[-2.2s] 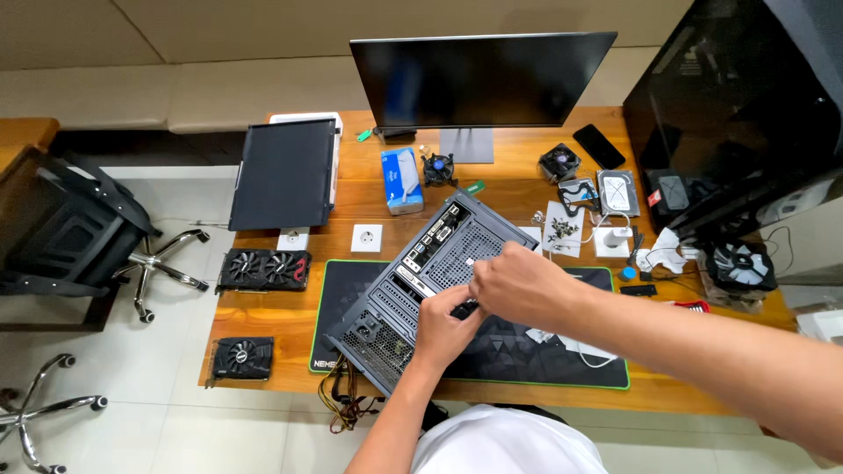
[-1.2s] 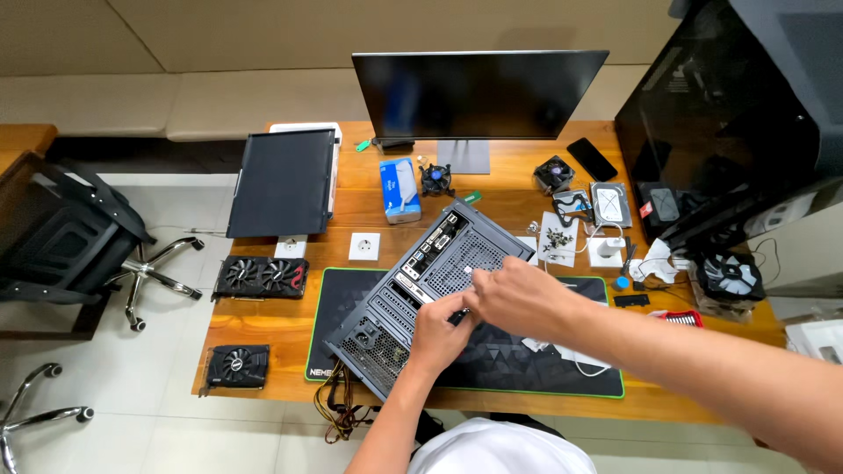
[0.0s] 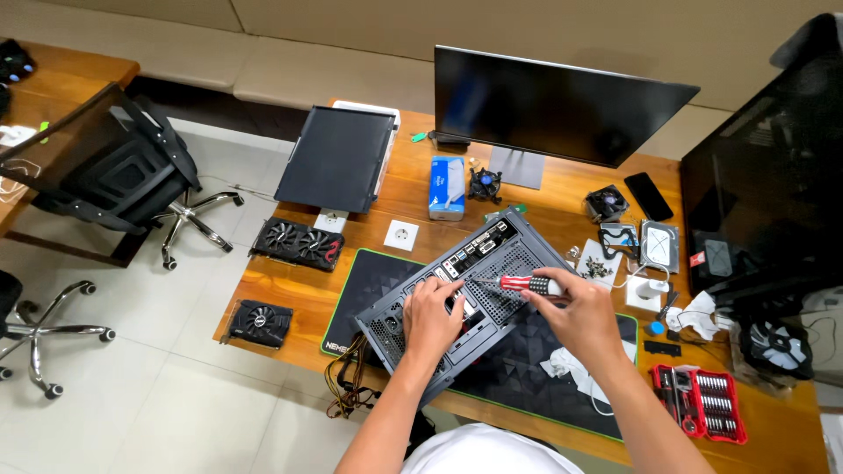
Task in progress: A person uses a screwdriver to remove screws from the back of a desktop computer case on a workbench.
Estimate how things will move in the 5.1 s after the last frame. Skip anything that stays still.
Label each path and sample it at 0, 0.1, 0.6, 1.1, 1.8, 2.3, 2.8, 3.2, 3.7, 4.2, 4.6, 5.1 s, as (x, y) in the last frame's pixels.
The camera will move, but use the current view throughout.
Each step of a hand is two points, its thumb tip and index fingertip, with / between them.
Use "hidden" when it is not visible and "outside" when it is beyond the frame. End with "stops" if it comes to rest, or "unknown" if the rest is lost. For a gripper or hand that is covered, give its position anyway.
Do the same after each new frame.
red and black screwdriver: (516, 283) (515, 284) (510, 279) (510, 279) (514, 275) (522, 277) (520, 272) (517, 267) (527, 271) (521, 265) (519, 261) (527, 260)
left hand: (462, 299)/(463, 287) (463, 298)/(464, 286) (462, 294)/(464, 282) (462, 293)/(464, 283) stops
right hand: (530, 297)/(534, 272) (528, 298)/(531, 273) (521, 293)/(525, 269) (522, 291)/(523, 267) (523, 286)/(529, 263) (535, 287)/(542, 266) (533, 273)/(536, 260) (533, 270)/(532, 252) (545, 271)/(544, 260) (535, 270)/(535, 253) (535, 260)/(532, 248) (545, 259)/(544, 246)

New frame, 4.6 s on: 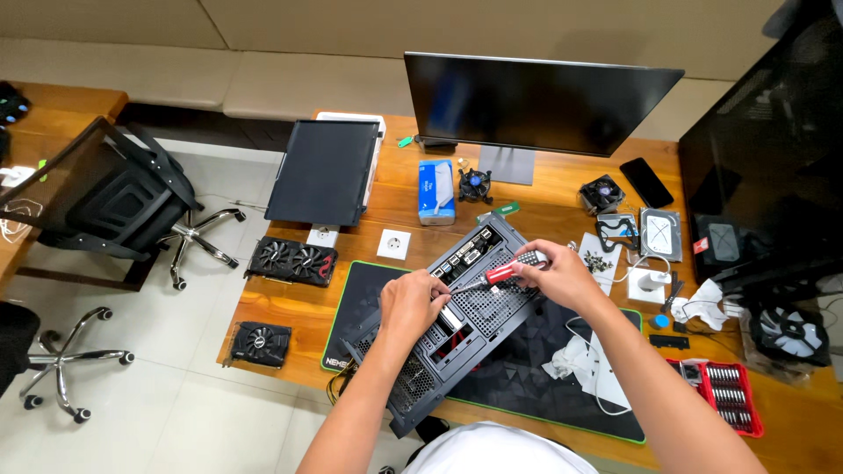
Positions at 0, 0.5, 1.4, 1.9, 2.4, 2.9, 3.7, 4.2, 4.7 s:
red and black screwdriver: (502, 273) (510, 271) (503, 272) (502, 272) (509, 273) (513, 273) (531, 283) stops
right hand: (517, 271)/(514, 257) (528, 269)/(527, 254) (521, 271)/(518, 255) (520, 267)/(517, 258) (528, 268)/(526, 259) (532, 269)/(530, 258) (552, 285)/(549, 272) stops

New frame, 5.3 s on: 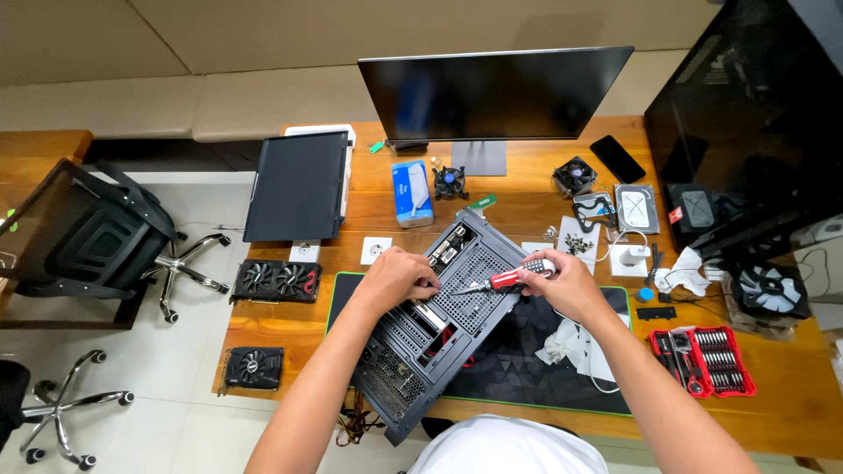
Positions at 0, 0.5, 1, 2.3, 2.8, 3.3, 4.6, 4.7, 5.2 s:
red and black screwdriver: (503, 279) (502, 278) (469, 266) (453, 272) (445, 269) (424, 270) stops
right hand: (524, 278)/(522, 265) (520, 276)/(520, 263) (484, 268)/(479, 247) (466, 276)/(460, 255) (451, 266)/(447, 243) (418, 278)/(441, 258) (441, 280)/(445, 272) (440, 286)/(458, 279) (440, 280)/(451, 276)

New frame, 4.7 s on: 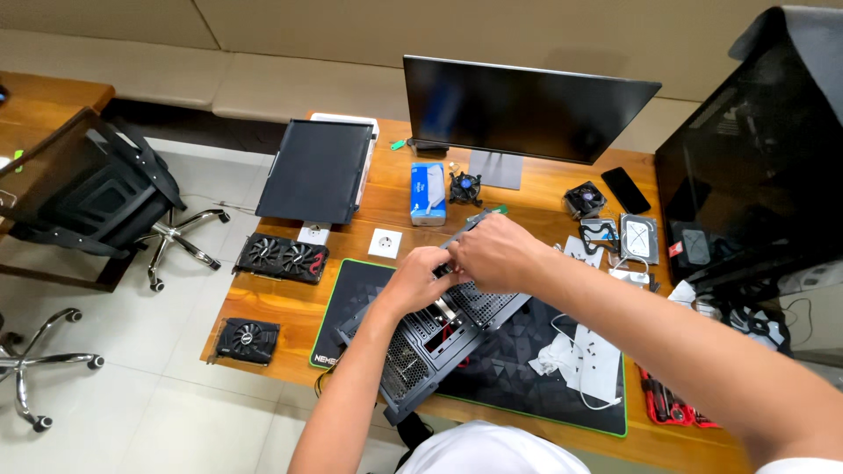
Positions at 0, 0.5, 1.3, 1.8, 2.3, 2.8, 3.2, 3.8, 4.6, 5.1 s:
red and black screwdriver: (452, 261) (449, 255) (465, 269) (463, 274) (447, 271) (447, 268) (458, 272) (459, 272) (459, 275) (446, 272)
left hand: (469, 279)/(458, 273) (464, 280)/(463, 275) (452, 268)/(461, 245) (434, 283)/(438, 283) stops

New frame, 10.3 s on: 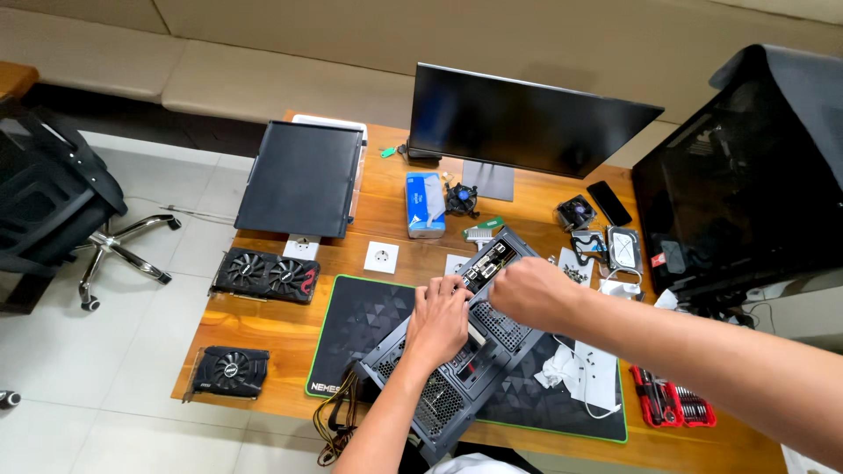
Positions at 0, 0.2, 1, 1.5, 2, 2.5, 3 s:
red and black screwdriver: (489, 295) (498, 296) (487, 293) (485, 293) (499, 293) (516, 293) (534, 293)
right hand: (507, 291)/(518, 300) (498, 292)/(520, 294) (487, 289)/(509, 293) (502, 286)/(516, 295) (503, 291)/(513, 301) (495, 298)/(505, 295) (528, 306)/(536, 301)

